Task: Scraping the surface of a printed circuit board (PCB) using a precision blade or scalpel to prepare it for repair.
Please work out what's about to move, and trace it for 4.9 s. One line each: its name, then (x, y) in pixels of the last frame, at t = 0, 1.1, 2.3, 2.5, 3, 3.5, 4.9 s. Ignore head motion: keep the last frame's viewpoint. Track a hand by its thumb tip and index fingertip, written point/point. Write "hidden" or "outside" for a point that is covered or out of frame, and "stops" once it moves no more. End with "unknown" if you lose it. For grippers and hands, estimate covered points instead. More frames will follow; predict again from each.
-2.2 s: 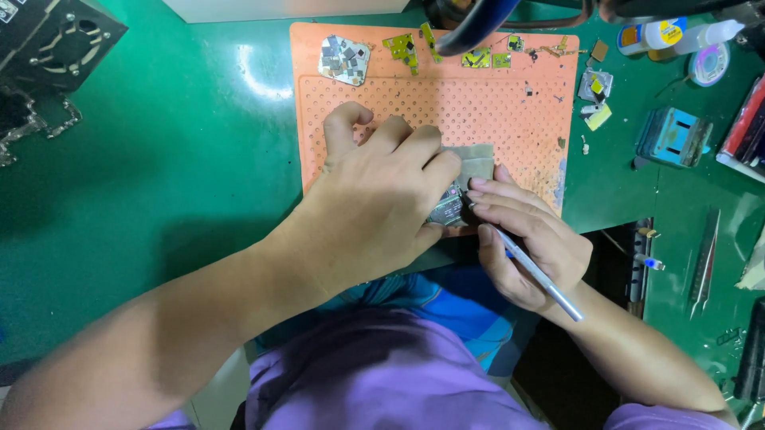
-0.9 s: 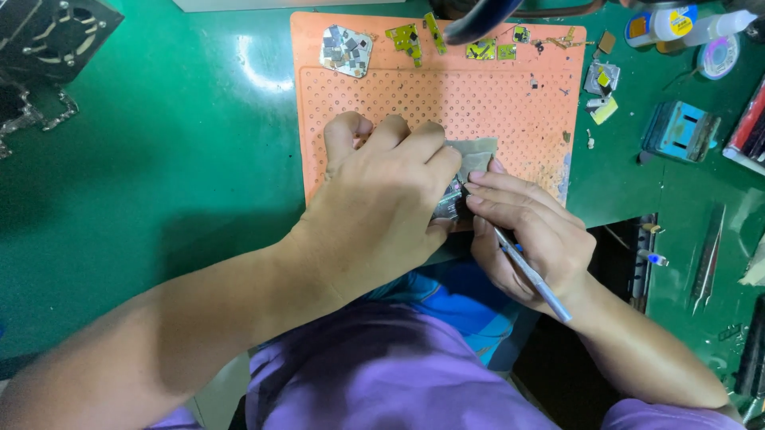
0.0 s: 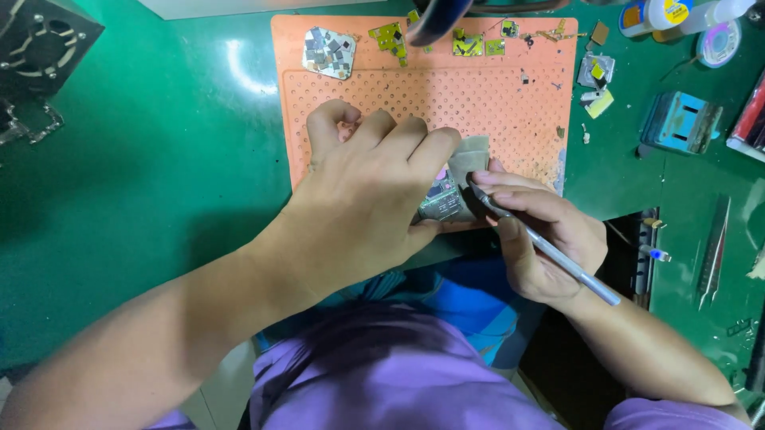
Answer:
silver precision scalpel: (546, 247) (546, 251) (561, 248) (556, 250) (544, 253) (542, 254) (529, 255)
left hand: (444, 224)/(435, 160) (434, 223)/(482, 129) (469, 231)/(478, 126) (443, 208)/(481, 125) (428, 197)/(475, 109) (421, 206)/(476, 123) (426, 208)/(476, 124)
right hand: (506, 219)/(495, 200) (504, 223)/(497, 207) (528, 227)/(514, 214) (520, 228)/(511, 216) (506, 231)/(495, 217) (504, 245)/(492, 211) (483, 239)/(486, 215)

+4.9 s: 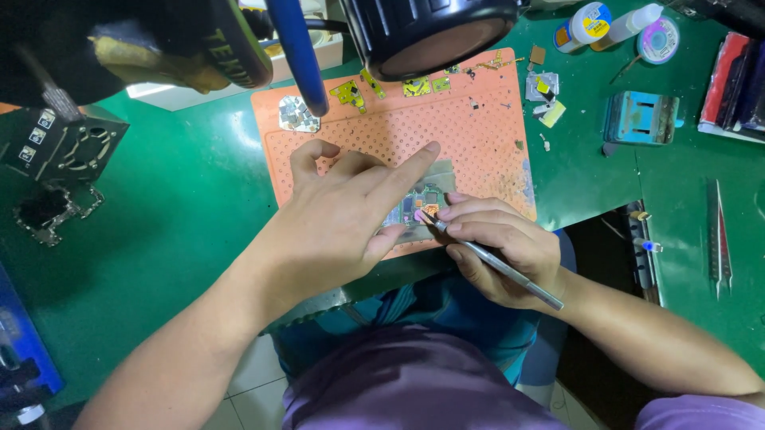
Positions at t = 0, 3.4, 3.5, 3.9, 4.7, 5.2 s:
silver precision scalpel: (495, 262) hidden outside outside outside outside
small phone circuit board: (412, 207) (431, 209) stops
left hand: (401, 231)/(430, 154) outside outside outside outside (536, 178)/(500, 191)

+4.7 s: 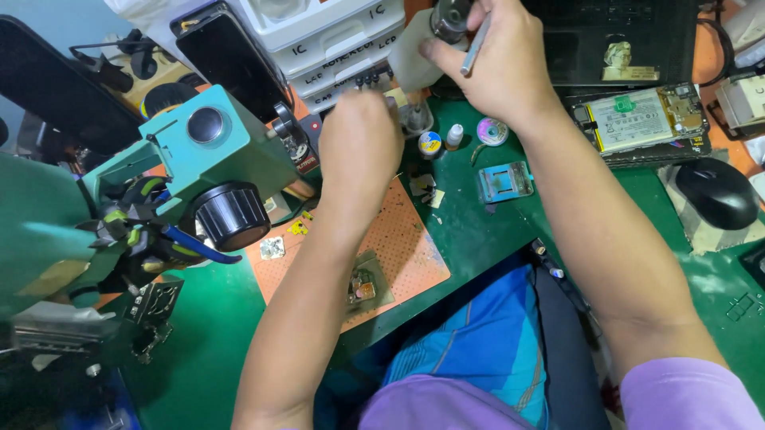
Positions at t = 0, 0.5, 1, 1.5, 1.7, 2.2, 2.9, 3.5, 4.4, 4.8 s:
silver precision scalpel: (477, 43) (414, 75) (470, 114) (526, 263) (524, 255) (529, 267) (537, 268) (503, 252) (504, 251) hidden
translucent pump dispenser bottle: (422, 50) (391, 88) (396, 107) hidden hidden hidden hidden hidden hidden hidden
small gray sandpaper scrap: hidden (407, 245) (475, 238) (475, 238) (478, 244) (499, 270) (493, 271) (483, 254) stops
left hand: (374, 119)/(376, 128) (406, 252)/(388, 266) (461, 252)/(464, 258) (469, 282)/(483, 250) (471, 284)/(483, 255) (493, 279)/(489, 273) (484, 275)/(485, 264) (477, 287)/(489, 264) (470, 292)/(485, 263) (473, 292)/(486, 262)
right hand: (424, 46)/(473, 30) (386, 78)/(418, 35) (450, 140)/(463, 94) (525, 278)/(513, 228) (522, 267)/(516, 240) (509, 282)/(503, 259) (498, 271)/(504, 258) (517, 284)/(506, 249) (519, 283)/(504, 252) (516, 297)/(497, 263)

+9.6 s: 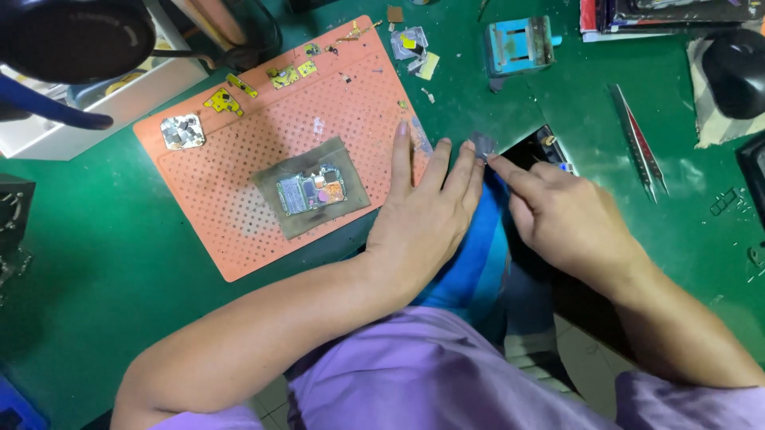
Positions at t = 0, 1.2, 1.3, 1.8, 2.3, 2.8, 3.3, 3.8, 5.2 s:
silver precision scalpel: hidden hidden hidden hidden (495, 150) (499, 144) hidden hidden (561, 249)
small gray sandpaper scrap: (484, 146) (481, 146) (481, 146) (480, 147) (481, 149) (484, 147) (480, 144) (485, 145) (478, 110)
left hand: (465, 201)/(482, 156) (462, 203)/(483, 155) (461, 202)/(482, 154) (465, 204)/(481, 155) (460, 206)/(479, 160) (462, 205)/(479, 157) (461, 194)/(480, 150) (461, 198)/(485, 150) (325, 179)/(350, 165)
right hand: (514, 200)/(491, 158) (510, 200)/(492, 155) (509, 204)/(489, 159) (519, 178)/(490, 144) (520, 195)/(497, 150) (521, 190)/(499, 145) (515, 194)/(490, 154) (534, 194)/(508, 151) (578, 228)/(533, 193)

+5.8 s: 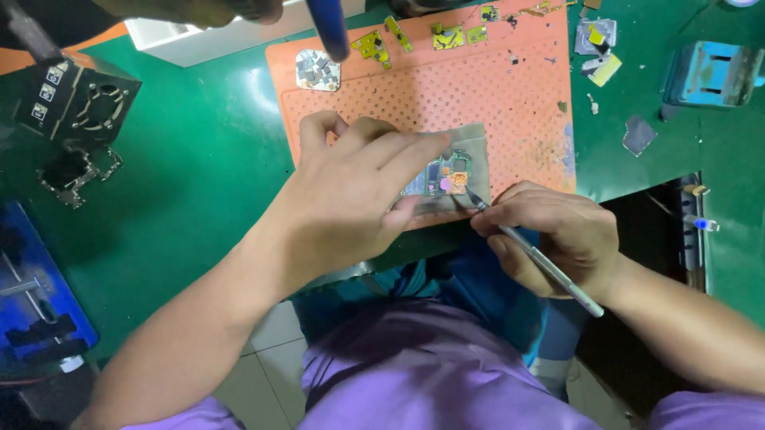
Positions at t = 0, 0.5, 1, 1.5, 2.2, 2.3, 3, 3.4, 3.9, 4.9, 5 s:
silver precision scalpel: (534, 254) (512, 254) (496, 255) (494, 250) (493, 246) (492, 246) (490, 248) (537, 228) (527, 229) (504, 242) (503, 241)
small phone circuit board: (435, 177) (431, 171) (435, 170) (436, 168) (434, 169) (434, 169) (436, 169) (426, 180) (424, 189) (427, 178) (426, 178)
left hand: (412, 202)/(444, 142) (422, 209)/(434, 126) (420, 204)/(415, 175) (421, 214)/(404, 176) (418, 201)/(401, 192) (417, 204)/(402, 187) (415, 204)/(401, 189) (456, 224)/(398, 170) (404, 218)/(415, 166) (428, 210)/(403, 171) (428, 202)/(399, 164)
right hand: (495, 240)/(491, 221) (475, 239)/(461, 217) (454, 228)/(448, 207) (454, 224)/(445, 205) (455, 219)/(446, 203) (453, 218)/(445, 203) (449, 214)/(441, 203) (507, 212)/(499, 191) (488, 213)/(477, 192) (461, 224)/(452, 209) (462, 223)/(453, 208)

